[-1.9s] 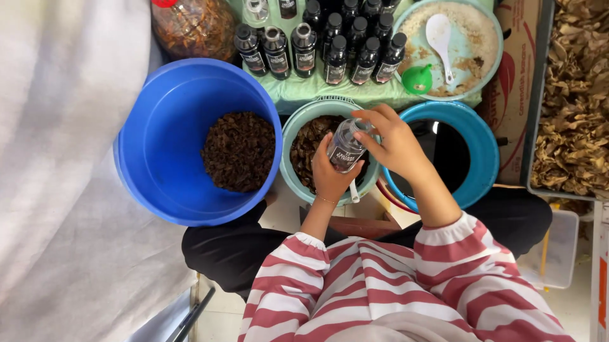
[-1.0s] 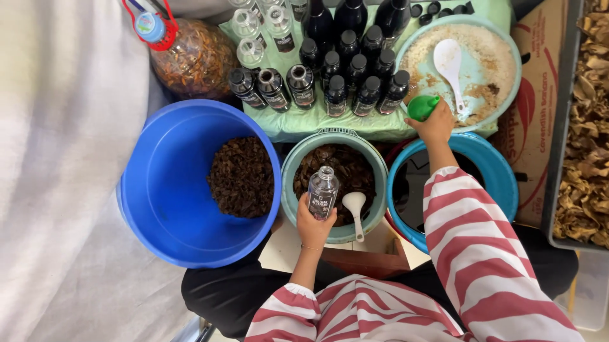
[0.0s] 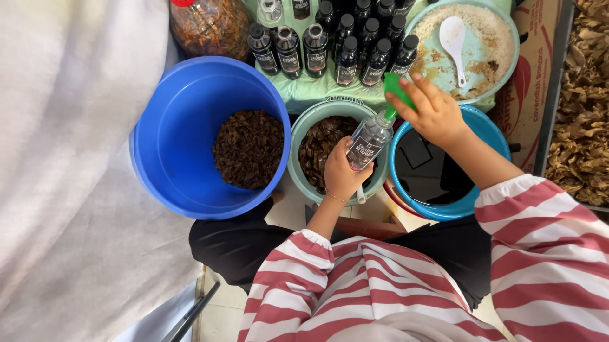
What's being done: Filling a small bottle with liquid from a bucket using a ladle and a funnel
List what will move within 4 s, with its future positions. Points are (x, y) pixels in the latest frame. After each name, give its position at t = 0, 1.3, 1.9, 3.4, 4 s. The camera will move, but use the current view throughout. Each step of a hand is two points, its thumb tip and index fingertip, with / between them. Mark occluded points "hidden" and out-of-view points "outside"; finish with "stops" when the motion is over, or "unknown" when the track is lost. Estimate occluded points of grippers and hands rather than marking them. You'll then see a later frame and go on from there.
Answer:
small clear bottle with black label: (368, 143) (330, 159) (323, 160) (343, 158) (347, 160)
green plastic funnel: (396, 93) (336, 128) (318, 131) (361, 137) (360, 141)
white plastic ladle: (361, 193) (355, 177) (440, 141) (429, 133) (387, 145)
left hand: (370, 163)/(348, 137) (349, 153)/(316, 140) (345, 159)/(309, 147) (350, 170)/(330, 155) (356, 170)/(336, 154)
right hand: (397, 97)/(386, 93) (364, 197)/(365, 195) (444, 177)/(444, 172) (462, 159)/(453, 155) (417, 164)/(414, 156)

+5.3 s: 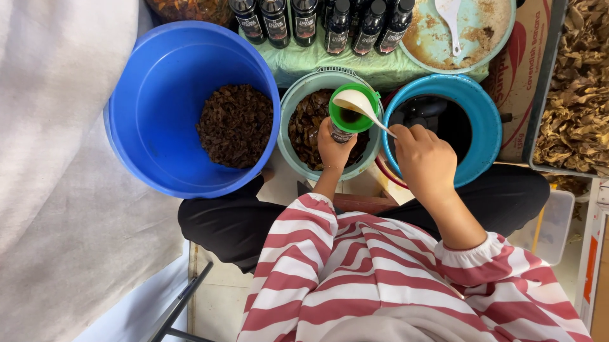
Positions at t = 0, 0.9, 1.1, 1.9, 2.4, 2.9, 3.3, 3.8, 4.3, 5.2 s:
white plastic ladle: (364, 108) (419, 80) (421, 78) (431, 108) (422, 134) (434, 105) (420, 86) (381, 104) (373, 105) (438, 123)
right hand: (400, 138)/(396, 131) (432, 115)/(418, 123) (433, 115)/(420, 118) (434, 126)/(436, 139) (429, 145)/(428, 150) (449, 131)/(442, 134) (451, 110)/(443, 115) (415, 119)/(412, 121) (400, 129)/(405, 126) (440, 146)/(443, 141)

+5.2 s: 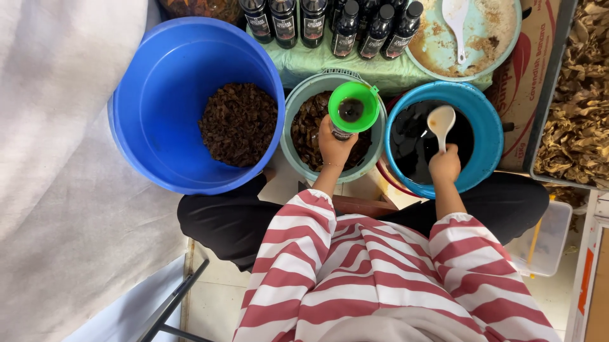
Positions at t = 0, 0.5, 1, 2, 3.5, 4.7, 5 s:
white plastic ladle: (442, 128) (423, 143) (446, 113) (386, 110) (435, 125) (429, 98) (405, 96)
right hand: (442, 150)/(445, 146) (431, 155)/(428, 158) (460, 136)/(456, 138) (413, 124)/(415, 124) (442, 141)/(445, 141) (452, 120)/(448, 118) (435, 116)/(435, 111)

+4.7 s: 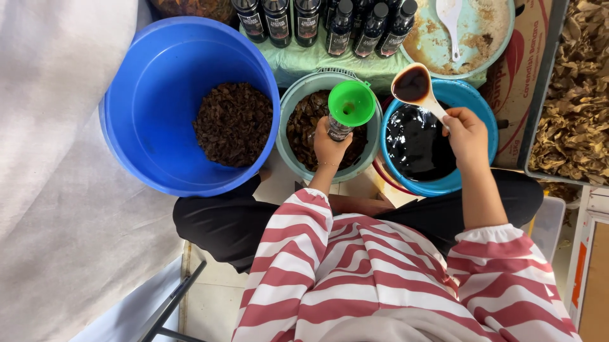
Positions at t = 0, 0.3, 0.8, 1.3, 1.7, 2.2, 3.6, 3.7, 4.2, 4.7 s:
white plastic ladle: (423, 96) (399, 95) (384, 102) (383, 98) (379, 99) (445, 138) (403, 91) (396, 94) (384, 101) (383, 99)
right hand: (446, 118)/(442, 116) (429, 114)/(429, 109) (408, 121)/(413, 116) (409, 121)/(414, 117) (408, 123)/(413, 120) (447, 158)/(454, 155) (439, 114)/(433, 112) (431, 119)/(427, 112) (413, 124)/(414, 116) (415, 123)/(415, 117)

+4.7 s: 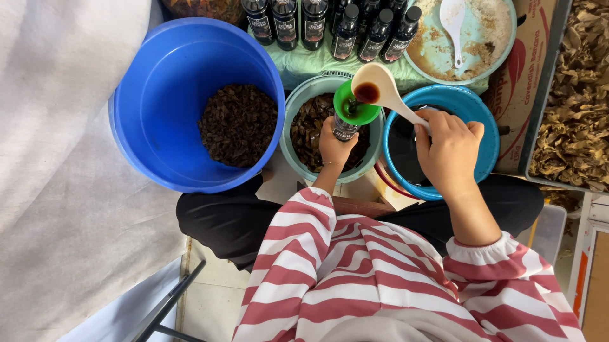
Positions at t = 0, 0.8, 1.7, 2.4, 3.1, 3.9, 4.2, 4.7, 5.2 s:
white plastic ladle: (389, 98) (430, 126) (423, 128) (406, 97) (386, 103) (392, 95) (422, 111) (424, 151) (427, 128)
right hand: (420, 122)/(420, 116) (436, 149)/(439, 145) (430, 153)/(428, 147) (439, 122)/(429, 115) (414, 127)/(412, 116) (424, 126)/(418, 115) (432, 137)/(434, 130) (429, 168)/(433, 163) (436, 151)/(436, 146)

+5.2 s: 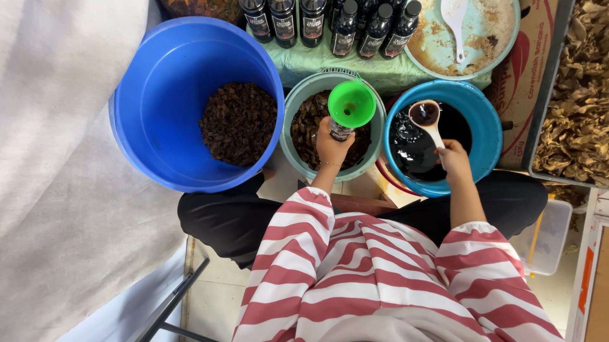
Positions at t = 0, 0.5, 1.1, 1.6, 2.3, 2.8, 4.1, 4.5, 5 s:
white plastic ladle: (429, 123) (417, 91) (386, 98) (383, 95) (412, 82) (443, 145) (399, 93) (385, 99) (384, 96)
right hand: (438, 148)/(438, 142) (450, 116)/(443, 107) (417, 119)/(413, 108) (417, 119)/(414, 110) (429, 118)/(429, 110) (443, 166)/(450, 162) (429, 115)/(430, 108) (411, 120)/(415, 114) (410, 117)/(416, 111)

